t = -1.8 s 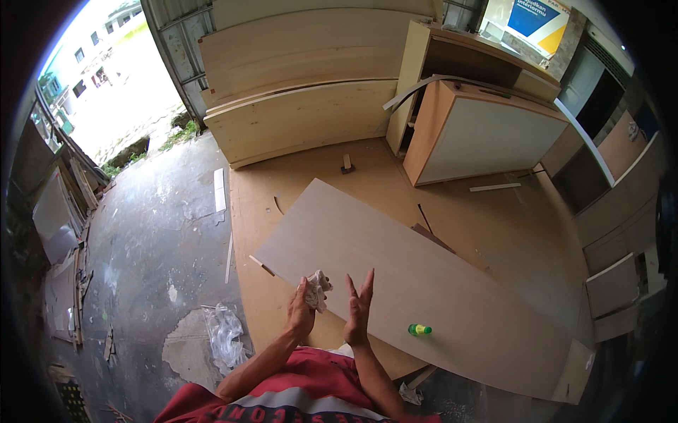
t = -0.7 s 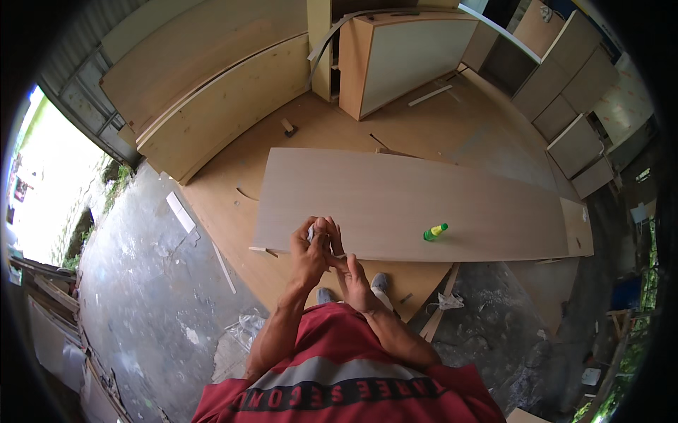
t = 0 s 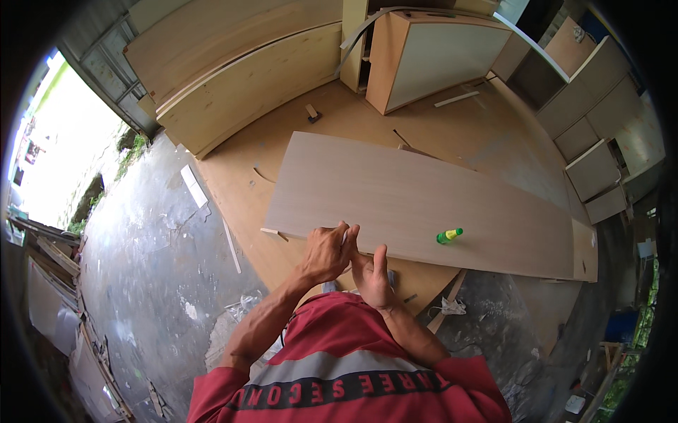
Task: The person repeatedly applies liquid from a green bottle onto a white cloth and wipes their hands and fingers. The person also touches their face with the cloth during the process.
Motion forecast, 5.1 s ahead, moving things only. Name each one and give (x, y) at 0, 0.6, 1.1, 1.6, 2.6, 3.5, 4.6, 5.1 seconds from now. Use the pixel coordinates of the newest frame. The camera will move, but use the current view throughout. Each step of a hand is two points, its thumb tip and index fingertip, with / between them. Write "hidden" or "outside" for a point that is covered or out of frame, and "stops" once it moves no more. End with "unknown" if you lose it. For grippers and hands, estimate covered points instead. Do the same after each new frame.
white cloth: (343, 228) (348, 232) (333, 224) (338, 230) (327, 228) (334, 240) (331, 244) (347, 253)
left hand: (351, 233)/(343, 241) (325, 209)/(351, 206) (319, 201)/(337, 222) (337, 220)/(343, 210) (327, 198)/(340, 196) (328, 195)/(343, 200) (351, 248)/(352, 238) (352, 253)/(355, 242)
right hand: (383, 247)/(339, 229) (407, 238)/(358, 210) (382, 252)/(332, 224) (345, 262)/(336, 212) (321, 250)/(339, 197) (379, 239)/(337, 209) (388, 294)/(362, 241) (385, 284)/(363, 244)

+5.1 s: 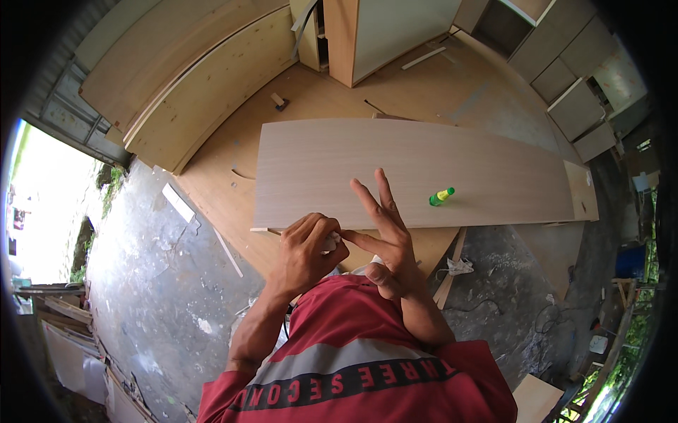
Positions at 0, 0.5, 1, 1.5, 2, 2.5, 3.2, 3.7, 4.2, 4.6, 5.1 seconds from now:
white cloth: (331, 242) (326, 230) (349, 218) (344, 213) (331, 215) (360, 222) (360, 217) (360, 237) (346, 234) (360, 251) (340, 326)
left hand: (336, 241)/(336, 229) (316, 210)/(322, 203) (350, 219)/(357, 205) (343, 198)/(348, 197) (307, 189)/(320, 163) (363, 228)/(350, 211) (325, 203)/(335, 201) (337, 225)/(360, 203) (311, 208)/(343, 224) (354, 238)/(365, 238) (362, 287)/(361, 306)
right hand: (373, 274)/(344, 230) (435, 233)/(357, 205) (437, 211)/(355, 196) (396, 246)/(338, 218) (450, 207)/(379, 182) (383, 222)/(363, 201) (385, 222)/(386, 194) (352, 216)/(359, 189) (325, 246)/(329, 205) (351, 245)/(362, 194) (371, 265)/(387, 209)

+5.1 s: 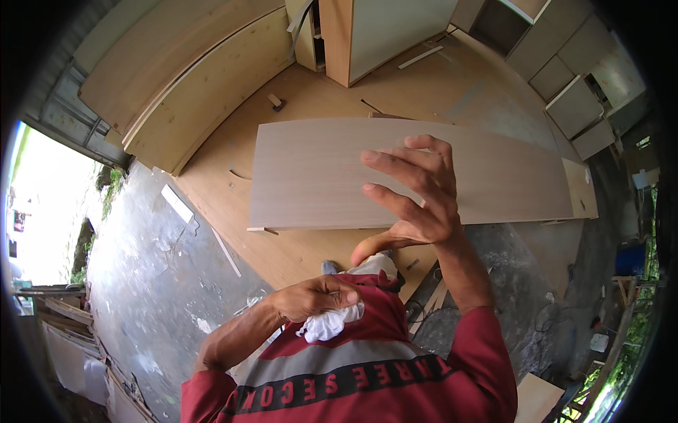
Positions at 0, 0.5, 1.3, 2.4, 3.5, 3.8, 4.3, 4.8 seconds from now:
white cloth: (329, 323) (360, 276) (334, 280) (327, 231) (334, 259) (341, 264) (330, 261) (340, 268)
left hand: (352, 284)/(352, 303) (344, 250)/(368, 246) (318, 240)/(342, 262) (310, 247)/(322, 206) (325, 236)/(345, 247) (332, 239)/(352, 229) (320, 231)/(344, 235) (329, 236)/(341, 253)
right hand: (356, 260)/(370, 204) (344, 258)/(357, 214) (345, 253)/(359, 234) (332, 233)/(298, 200) (349, 243)/(289, 239) (344, 236)/(294, 233) (339, 243)/(296, 234) (333, 256)/(304, 235)

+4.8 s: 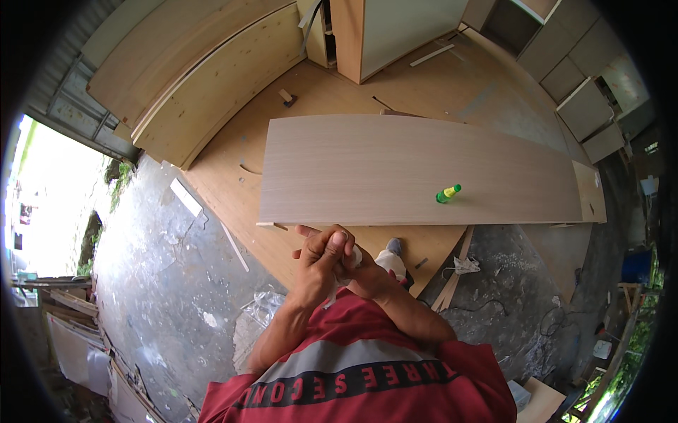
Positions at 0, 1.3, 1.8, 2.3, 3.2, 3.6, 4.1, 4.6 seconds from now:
white cloth: (347, 264) (321, 221) (323, 209) (320, 212) (329, 228) (322, 215) (326, 228) (325, 231)
left hand: (337, 232)/(350, 249) (304, 217)/(313, 197) (299, 222)/(324, 195) (312, 216)/(314, 193) (334, 232)/(328, 229) (314, 208)/(328, 222) (309, 211)/(321, 184) (302, 202)/(329, 209)
right hand: (342, 253)/(312, 231) (342, 241)/(326, 180) (338, 238)/(332, 177) (351, 256)/(315, 203) (376, 216)/(319, 232) (360, 232)/(324, 211) (393, 226)/(330, 204) (399, 235)/(329, 217)

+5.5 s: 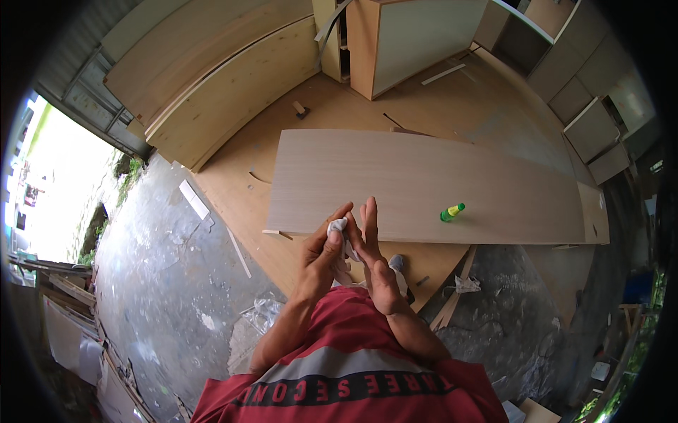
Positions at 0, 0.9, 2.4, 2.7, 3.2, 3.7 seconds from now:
white cloth: (340, 241) (338, 251) (340, 229) (337, 232) (314, 226) (334, 223)
left hand: (329, 223)/(347, 215) (324, 215)/(341, 225) (317, 206)/(341, 208) (319, 197)/(337, 221) (292, 194)/(315, 211) (306, 198)/(331, 215)
right hand: (381, 269)/(347, 219) (336, 285)/(327, 220) (361, 246)/(335, 203) (335, 267)/(319, 219) (403, 213)/(334, 211) (349, 244)/(322, 203)

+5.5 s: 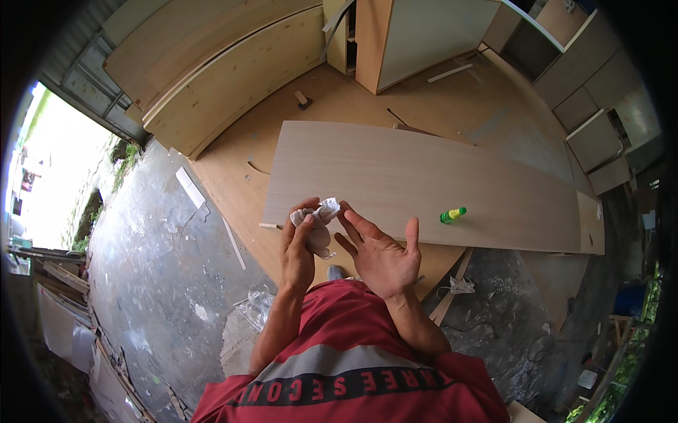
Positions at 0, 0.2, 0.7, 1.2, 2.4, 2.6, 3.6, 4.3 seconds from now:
white cloth: (317, 224) (323, 221) (336, 224) (329, 229) (457, 192) (461, 210) (456, 212) (442, 204)
green bottle with yellow label: (452, 215) (452, 215) (452, 215) (452, 215) hidden hidden (444, 219) (433, 216)
left hand: (307, 216)/(317, 201) (319, 222)/(324, 205) (350, 234)/(353, 227) (295, 210)/(326, 203) (347, 213)/(393, 177) (359, 203)/(404, 173) (378, 258)/(395, 237) (430, 222)/(402, 201)
right hand: (418, 219)/(351, 213) (421, 222)/(356, 211) (417, 235)/(353, 232) (421, 240)/(363, 229) (485, 174)/(457, 166) (480, 187)/(466, 186) (451, 216)/(457, 210) (442, 210)/(438, 201)

